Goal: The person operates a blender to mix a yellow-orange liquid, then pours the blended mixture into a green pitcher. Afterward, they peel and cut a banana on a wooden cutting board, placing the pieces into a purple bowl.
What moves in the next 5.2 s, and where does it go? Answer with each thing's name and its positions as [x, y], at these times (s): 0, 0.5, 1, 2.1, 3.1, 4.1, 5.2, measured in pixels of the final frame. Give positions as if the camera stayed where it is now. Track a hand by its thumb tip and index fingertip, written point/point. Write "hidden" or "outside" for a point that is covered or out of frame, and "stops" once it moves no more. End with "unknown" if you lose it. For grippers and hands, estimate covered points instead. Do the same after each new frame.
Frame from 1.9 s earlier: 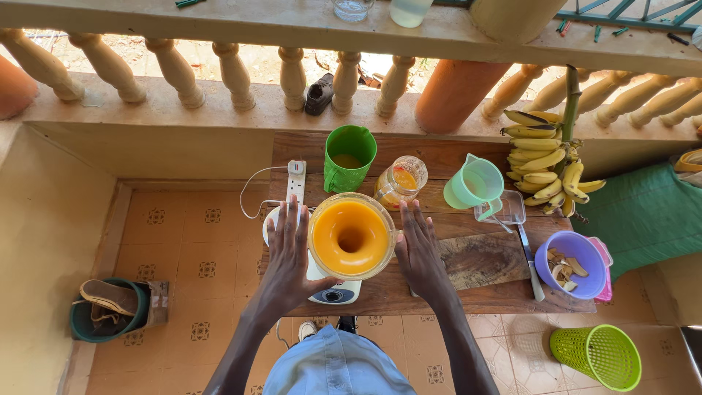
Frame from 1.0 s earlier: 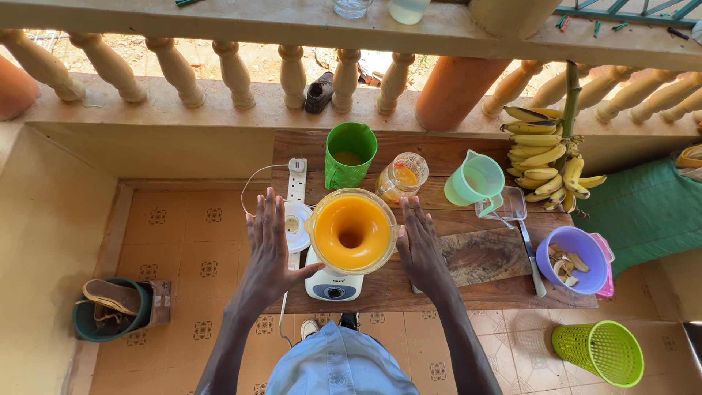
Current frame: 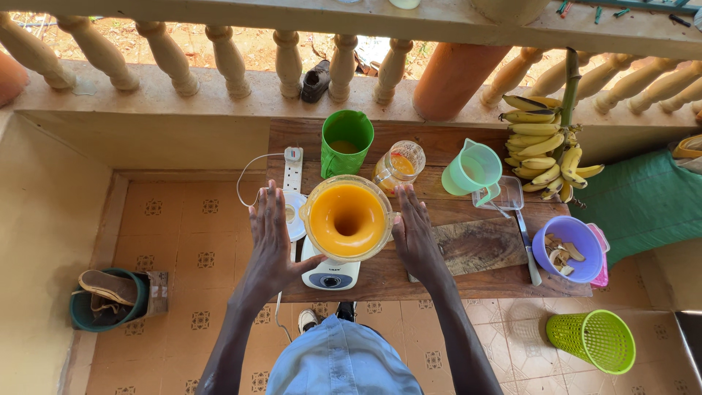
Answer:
white round blender lid: [291, 214] [291, 214] [291, 214] [291, 214] [284, 213] [285, 212] [250, 219]
left hand: [328, 259]/[278, 191] [325, 259]/[274, 200] [335, 265]/[275, 202] [325, 258]/[269, 200] [283, 226]/[251, 200] [274, 222]/[267, 221] [228, 235]/[241, 216]
right hand: [396, 218]/[402, 187] [395, 214]/[396, 184] [394, 212]/[392, 185] [396, 212]/[392, 187] [397, 209]/[389, 188] stops

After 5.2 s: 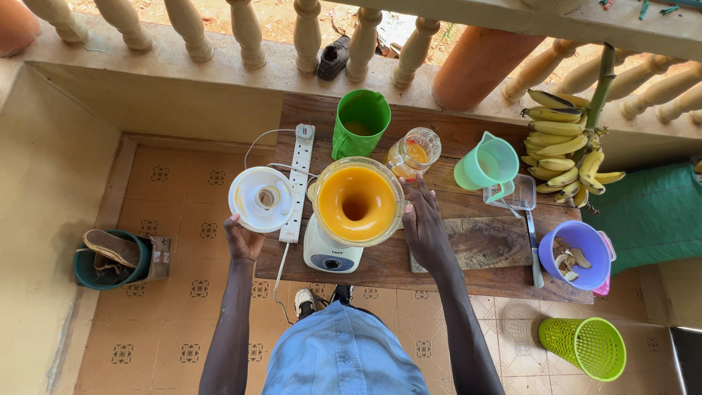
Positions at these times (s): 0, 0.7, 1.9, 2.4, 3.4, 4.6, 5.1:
white round blender lid: [261, 199] [247, 190] [268, 170] [266, 172] [261, 173] stops
left hand: [238, 212]/[252, 195] [215, 205]/[232, 185] [288, 192]/[267, 150] [290, 195]/[278, 156] [284, 197]/[281, 160] [284, 199]/[287, 164] [285, 202]/[287, 164]
right hand: [410, 205]/[402, 183] [411, 204]/[402, 181] [410, 205]/[399, 190] [409, 204]/[399, 186] [409, 204]/[401, 186] [410, 204]/[415, 169] [409, 203]/[415, 169]

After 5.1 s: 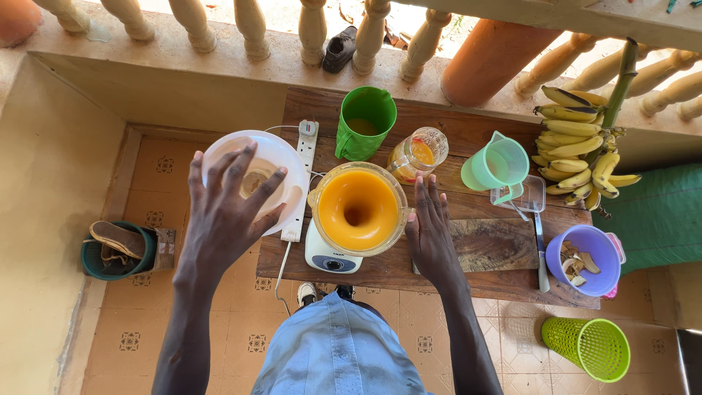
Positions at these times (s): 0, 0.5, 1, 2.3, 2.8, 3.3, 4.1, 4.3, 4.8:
white round blender lid: [253, 182] [350, 195] [369, 204] [364, 203] [363, 202] [357, 202] stops
left hand: [282, 212]/[284, 174] [359, 230]/[378, 183] [378, 236]/[398, 190] [381, 233]/[389, 186] [382, 232]/[384, 162] [301, 226]/[295, 224] [339, 264]/[335, 253] [339, 263]/[335, 255] [336, 258]/[326, 251]
right hand: [413, 214]/[421, 177] [414, 212]/[419, 178] [416, 210]/[417, 178] [415, 208]/[415, 176] [404, 203]/[414, 166] [361, 220]/[354, 187] [359, 215]/[355, 183] stops

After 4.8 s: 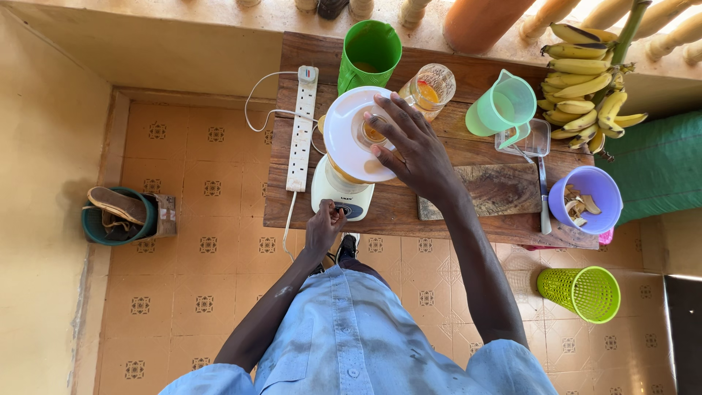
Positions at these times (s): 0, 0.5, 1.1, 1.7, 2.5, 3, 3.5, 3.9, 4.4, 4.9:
white round blender lid: [367, 134] [370, 134] [379, 141] [383, 141] [368, 99] [316, 79] [238, 60] [283, 131] [295, 138] [291, 134]
clear blender jar with handle: [351, 176] [351, 176] [351, 176] [360, 170] [352, 155] [351, 157] [349, 156] [366, 161] [362, 164] [345, 161]
left hand: [344, 211]/[333, 205] [311, 154]/[298, 150] [388, 170]/[380, 87] [379, 179]/[375, 90] [339, 112]/[299, 55] [264, 98]/[290, 77] [167, 79]/[203, 57] [247, 124]/[241, 122] [270, 138]/[249, 130] [275, 143]/[251, 127]
right hand: [372, 150]/[367, 116] [372, 151]/[366, 116] [434, 123]/[424, 100] [420, 148]/[399, 154] [418, 148]/[395, 158] [416, 148]/[396, 164] [412, 149]/[393, 166] [423, 154]/[399, 151] [418, 153]/[400, 165] [400, 155]/[385, 168]

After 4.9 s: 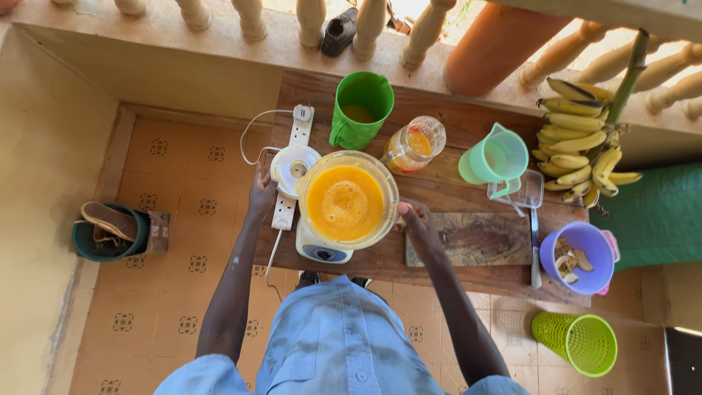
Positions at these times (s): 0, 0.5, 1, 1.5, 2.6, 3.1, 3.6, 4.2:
clear blender jar with handle: [347, 200] [345, 196] [341, 206] [350, 202] [343, 180] [323, 140] [295, 91] [296, 86]
left hand: [279, 174]/[257, 157] [273, 184]/[255, 171] [367, 275]/[351, 269] [409, 253]/[371, 232] [371, 237]/[353, 226] [274, 192]/[294, 185] [237, 109]/[257, 125] [237, 99]/[257, 119]
right hand: [401, 206]/[385, 214] [395, 216]/[374, 226] [385, 241]/[367, 240] [417, 212]/[402, 230] [384, 154]/[363, 149] [388, 149]/[368, 140] [352, 159]/[351, 148] [360, 147]/[360, 162]

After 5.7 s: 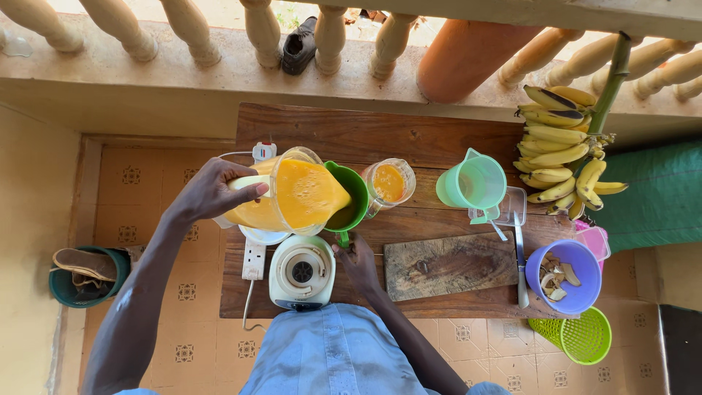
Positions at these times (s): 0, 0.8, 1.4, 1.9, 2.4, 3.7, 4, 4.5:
clear blender jar with handle: [287, 193] [271, 181] [261, 173] [283, 156] [295, 158] [248, 162] [243, 166] [300, 181]
left hand: [266, 191]/[265, 182] [298, 187]/[279, 165] [328, 195]/[300, 178] [361, 214]/[325, 190] [368, 237]/[340, 210] [319, 179]/[290, 162] [287, 175]/[265, 165] [283, 181]/[275, 182]
right hand: [333, 246]/[340, 235] [346, 250]/[358, 243] [347, 250]/[353, 239] [347, 251]/[356, 240] [348, 250]/[358, 239] [352, 249]/[359, 240] [353, 251]/[359, 241] [361, 255]/[363, 244]

